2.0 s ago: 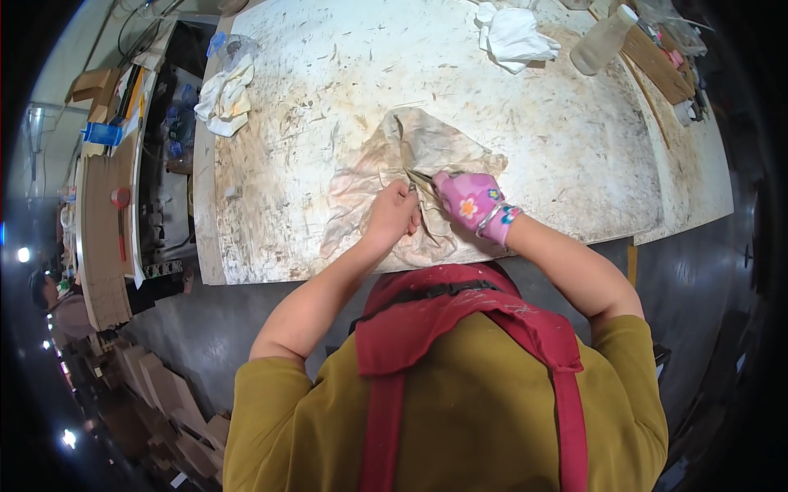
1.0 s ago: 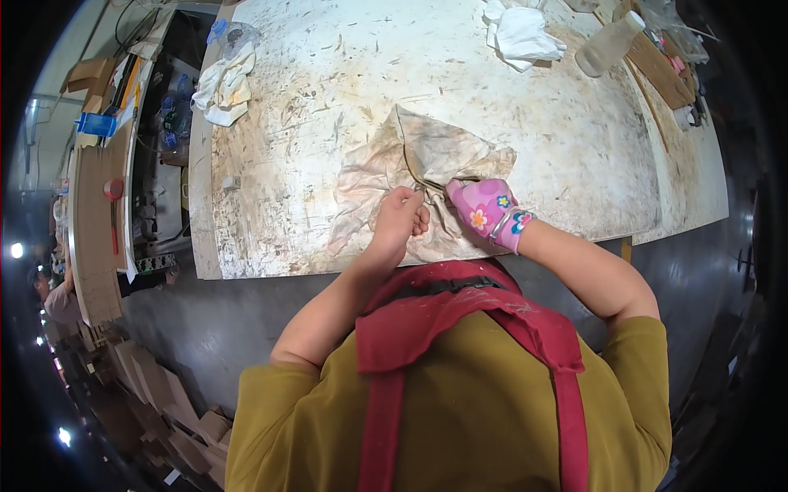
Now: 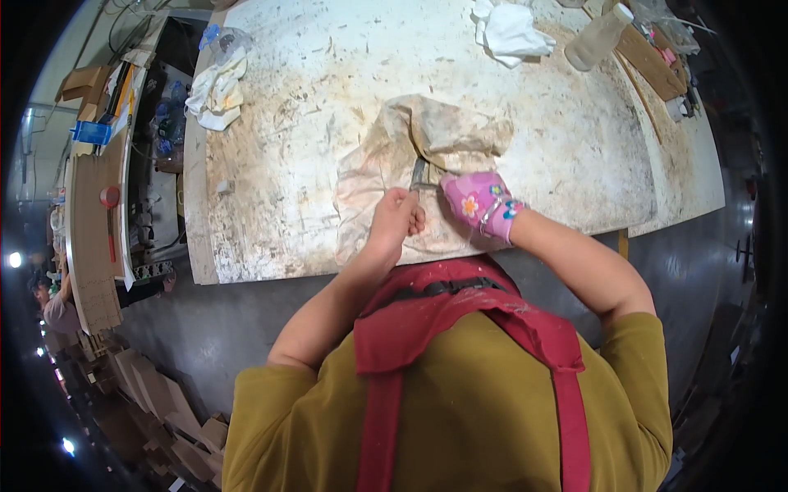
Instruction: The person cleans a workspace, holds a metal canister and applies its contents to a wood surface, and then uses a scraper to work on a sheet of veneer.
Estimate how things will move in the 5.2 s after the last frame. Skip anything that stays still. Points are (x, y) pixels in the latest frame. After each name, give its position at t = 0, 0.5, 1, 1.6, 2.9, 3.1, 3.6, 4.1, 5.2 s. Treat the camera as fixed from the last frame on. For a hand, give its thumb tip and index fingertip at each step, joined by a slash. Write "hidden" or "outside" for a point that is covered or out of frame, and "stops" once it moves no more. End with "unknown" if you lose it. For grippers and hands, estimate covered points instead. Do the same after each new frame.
stained beige rag: (419, 166) (417, 169) (421, 172) (415, 178) (421, 174) (414, 179) (439, 175) (461, 179) (459, 154)
short metal scraper blade: (416, 178) (409, 179) (397, 177) (412, 177) (416, 193) (411, 196) (404, 197) (433, 187) (423, 163)
long metal scraper blade: (431, 187) (445, 159) (449, 145) (442, 169) (476, 165) (456, 187) (490, 169) (521, 171) (522, 114)
left hand: (417, 189)/(415, 197) (405, 194)/(406, 202) (383, 184)/(381, 175) (414, 181)/(412, 192) (408, 205)/(407, 217) (417, 205)/(417, 215) (399, 215)/(398, 226) (426, 205)/(424, 216) (412, 175)/(412, 184)
right hand: (458, 203)/(456, 193) (462, 171)/(468, 171) (460, 158)/(466, 158) (452, 183)/(459, 190) (479, 177)/(482, 173) (465, 206)/(467, 200) (494, 185)/(498, 183) (524, 186)/(529, 192) (534, 121)/(533, 124)

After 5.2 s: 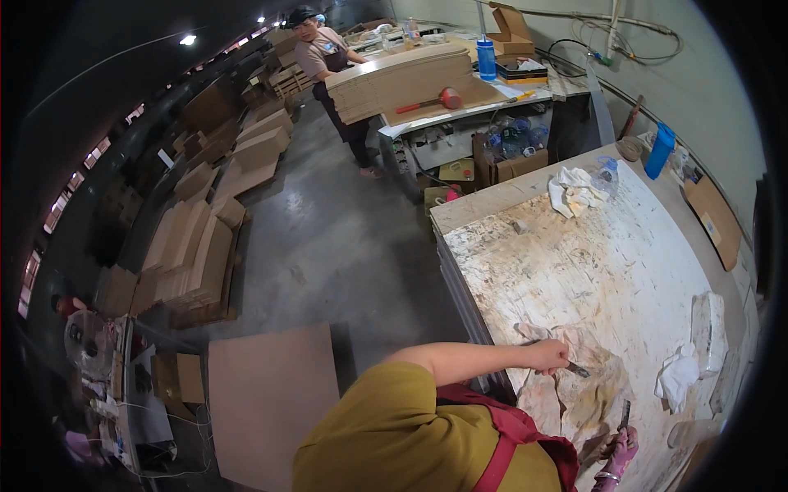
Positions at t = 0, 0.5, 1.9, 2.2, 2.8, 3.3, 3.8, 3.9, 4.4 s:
long metal scraper blade: (624, 418) (631, 411) (598, 432) (599, 439) (623, 452) (619, 468) (625, 484) outside hidden
clear plastic bottle with white cap: (692, 433) (692, 433) (692, 433) (692, 433) (692, 433) (692, 433) (697, 418) (695, 416) (704, 352)
left hand: (567, 364)/(558, 367) (567, 357)/(560, 360) (566, 343)/(563, 341) (568, 336)/(566, 334) (576, 351)/(568, 353) (692, 372)/(685, 374) (683, 423)/(699, 395) (689, 417)/(701, 392) (705, 348)/(714, 299)
right hand: (623, 428)/(620, 430) (633, 419)/(632, 417) (592, 445)/(587, 434) (590, 447)/(584, 448) (609, 468)/(608, 465) (611, 481)/(604, 480) outside outside unknown

